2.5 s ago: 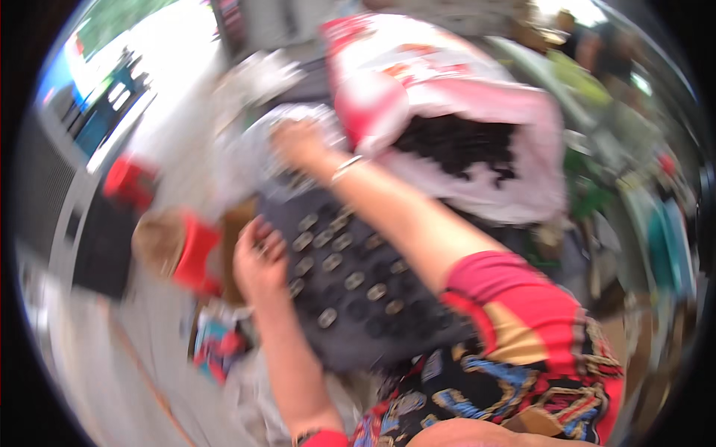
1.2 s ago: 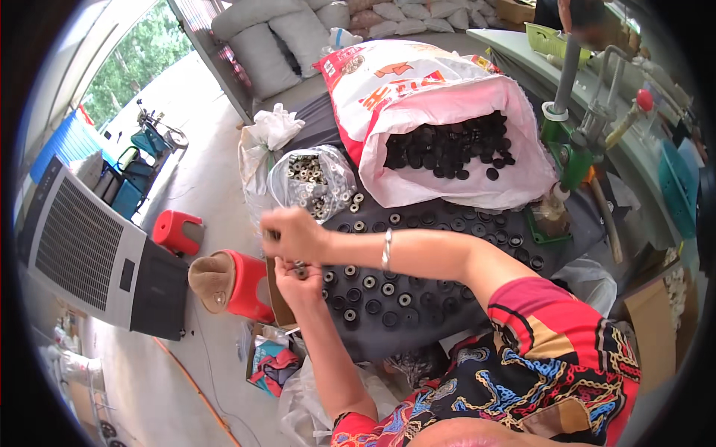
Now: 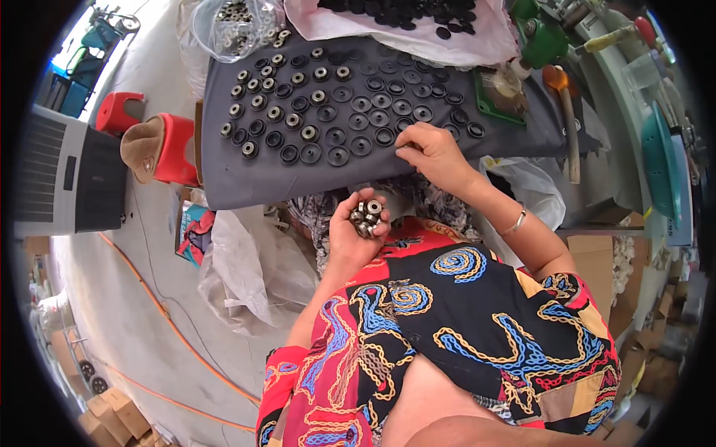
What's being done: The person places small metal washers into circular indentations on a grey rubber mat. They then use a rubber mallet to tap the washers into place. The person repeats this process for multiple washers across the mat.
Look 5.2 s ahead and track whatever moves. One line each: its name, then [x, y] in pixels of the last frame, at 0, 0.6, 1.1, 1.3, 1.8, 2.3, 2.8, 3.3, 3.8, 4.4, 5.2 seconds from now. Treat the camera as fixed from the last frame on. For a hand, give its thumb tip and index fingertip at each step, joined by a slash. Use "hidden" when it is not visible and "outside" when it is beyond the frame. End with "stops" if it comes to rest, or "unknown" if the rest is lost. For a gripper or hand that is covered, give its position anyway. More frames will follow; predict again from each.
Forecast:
handful of metal washers: [366, 217] [350, 223] [336, 221] [334, 221] [338, 220] [357, 224] [360, 223] [348, 220] [347, 219] [360, 228] [360, 226]
small metal washer: hidden hidden hidden hidden hidden hidden [348, 196] [338, 154] stops
left hand: [352, 196]/[366, 194] [335, 198]/[350, 194] [315, 201]/[332, 195] [311, 200]/[330, 194] [308, 196]/[335, 194] [339, 195]/[357, 196] [341, 191]/[361, 193] [328, 193]/[350, 192] [316, 193]/[347, 190] [333, 191]/[361, 192] [335, 190]/[359, 191]
right hand: [400, 152]/[400, 143] [408, 155]/[408, 151] [321, 151]/[310, 143] [319, 154]/[310, 147] [319, 176]/[315, 165] [353, 205]/[354, 198] [359, 198]/[354, 188] [346, 157]/[348, 150] [343, 180]/[347, 170] [356, 214]/[349, 202] [370, 223]/[354, 197]

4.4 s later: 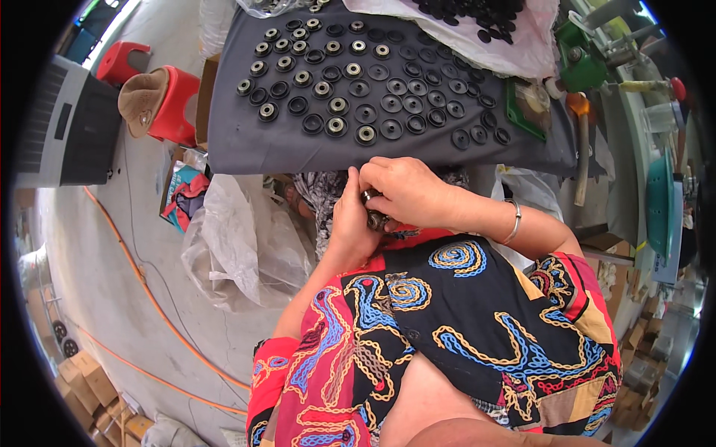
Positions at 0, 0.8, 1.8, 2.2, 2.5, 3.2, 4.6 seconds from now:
handful of metal washers: [375, 212] [376, 210] [365, 196] [364, 198] [360, 196] [369, 203] [362, 202]
left hand: [352, 169]/[381, 175] [355, 169]/[380, 174] [343, 165]/[366, 179] [341, 167]/[365, 180] [341, 166]/[364, 175] [350, 169]/[375, 179] [344, 170]/[367, 177]
right hand: [374, 197]/[370, 184] [388, 209]/[377, 180] [367, 89]/[366, 83] [365, 92]/[368, 88] [363, 117]/[367, 106] [373, 108]/[367, 105] [367, 117]/[371, 108]

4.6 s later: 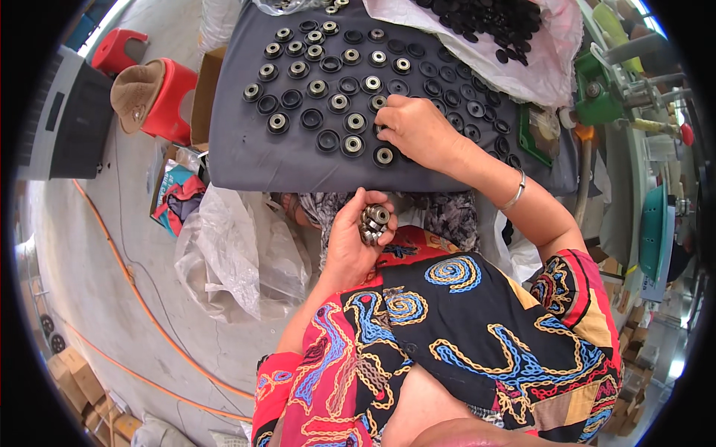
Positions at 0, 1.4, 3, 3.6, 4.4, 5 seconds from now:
handful of metal washers: [374, 222] [378, 217] [401, 222] [397, 221] [395, 224] [415, 232]
small metal washer: hidden hidden [415, 216] [415, 148] [409, 147] [409, 147]
left hand: [356, 188]/[379, 197] [369, 188]/[387, 186] [384, 180]/[422, 185] [385, 186]/[411, 189] [379, 181]/[407, 186] [420, 196]/[427, 206]
right hand: [382, 134]/[388, 125] [412, 124]/[410, 119] [428, 223]/[420, 210] [420, 153]/[415, 142] [415, 228]/[411, 208] [437, 210]/[436, 203]

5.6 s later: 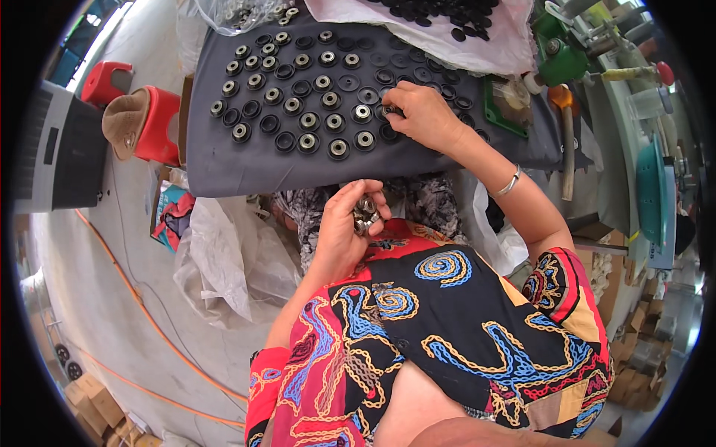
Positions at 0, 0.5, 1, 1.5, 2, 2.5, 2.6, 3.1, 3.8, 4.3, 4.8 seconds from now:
handful of metal washers: [364, 217] [363, 214] [367, 215] [360, 202] [375, 207] [375, 221] [370, 218] [366, 212] [369, 211] [358, 214] [351, 204]
small metal washer: hidden hidden hidden hidden [595, 139] [431, 97] [393, 92] [366, 95] stops
left hand: [357, 181]/[375, 185] [351, 180]/[373, 186] [346, 177]/[376, 184] [360, 170]/[372, 171] [373, 175]/[390, 181] [376, 188]/[389, 187] [366, 187]/[380, 188] [357, 180]/[377, 184] [346, 169]/[372, 174] [335, 174]/[369, 176] [330, 166]/[359, 170]
right hand: [389, 115]/[391, 105] [390, 113]/[390, 108] [387, 145]/[388, 134] [370, 209]/[369, 188] [580, 143]/[599, 127] [438, 103]/[435, 88] [398, 99]/[394, 88] [375, 98]/[374, 95] [377, 199]/[377, 189] [357, 83]/[350, 73] [344, 87]/[345, 86]

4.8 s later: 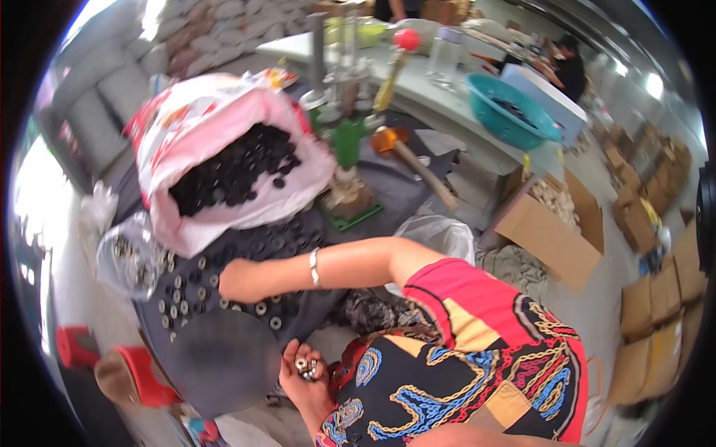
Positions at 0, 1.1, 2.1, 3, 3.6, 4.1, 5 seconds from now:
handful of metal washers: [307, 368] [321, 358] [314, 369] [311, 370] [308, 375] [310, 366] [319, 370]
small metal washer: hidden [297, 345] [239, 258] stops
white and red woven sack of black caps: [229, 162] [229, 162] [229, 162] [230, 178] [226, 167] stops
left hand: [273, 356]/[292, 344] [289, 343]/[309, 336] [288, 351]/[304, 343] [286, 352]/[300, 345] [274, 363]/[296, 350] [268, 355]/[294, 336] [276, 355]/[300, 339]
right hand: [238, 296]/[239, 293] [304, 336]/[299, 337] [245, 257]/[240, 251] [248, 213]/[235, 216] [244, 183]/[228, 180] [253, 268]/[244, 266] [247, 262]/[238, 255]

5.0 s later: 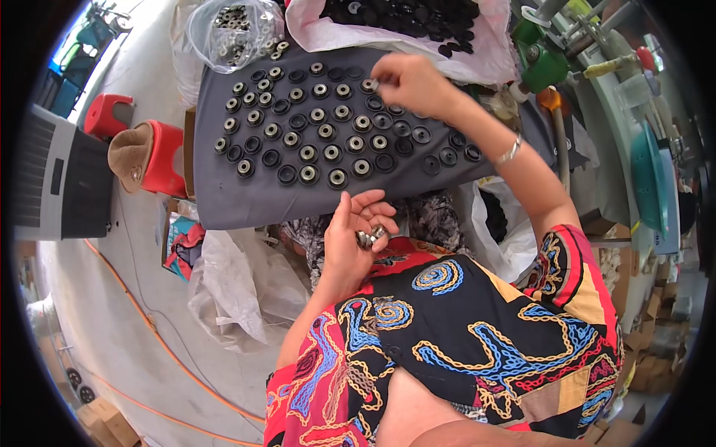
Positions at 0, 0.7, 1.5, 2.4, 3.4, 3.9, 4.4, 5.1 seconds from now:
handful of metal washers: [370, 237] [369, 236] hidden [372, 227] [366, 228] [377, 207] hidden hidden
small metal washer: [378, 86] [390, 61] [384, 64] [384, 64] hidden hidden hidden hidden
left hand: [340, 193]/[378, 195] [345, 195]/[379, 196] [327, 186]/[363, 183] [362, 192]/[383, 200] [358, 196]/[375, 199] [356, 173]/[382, 178] [339, 176]/[366, 169] [360, 196]/[375, 207]
right hand: [382, 90]/[376, 78] [394, 65]/[388, 58] [358, 234]/[354, 220] [386, 165]/[379, 154] [395, 88]/[395, 83] [377, 106]/[372, 97] [366, 206]/[354, 197] [374, 204]/[362, 191]

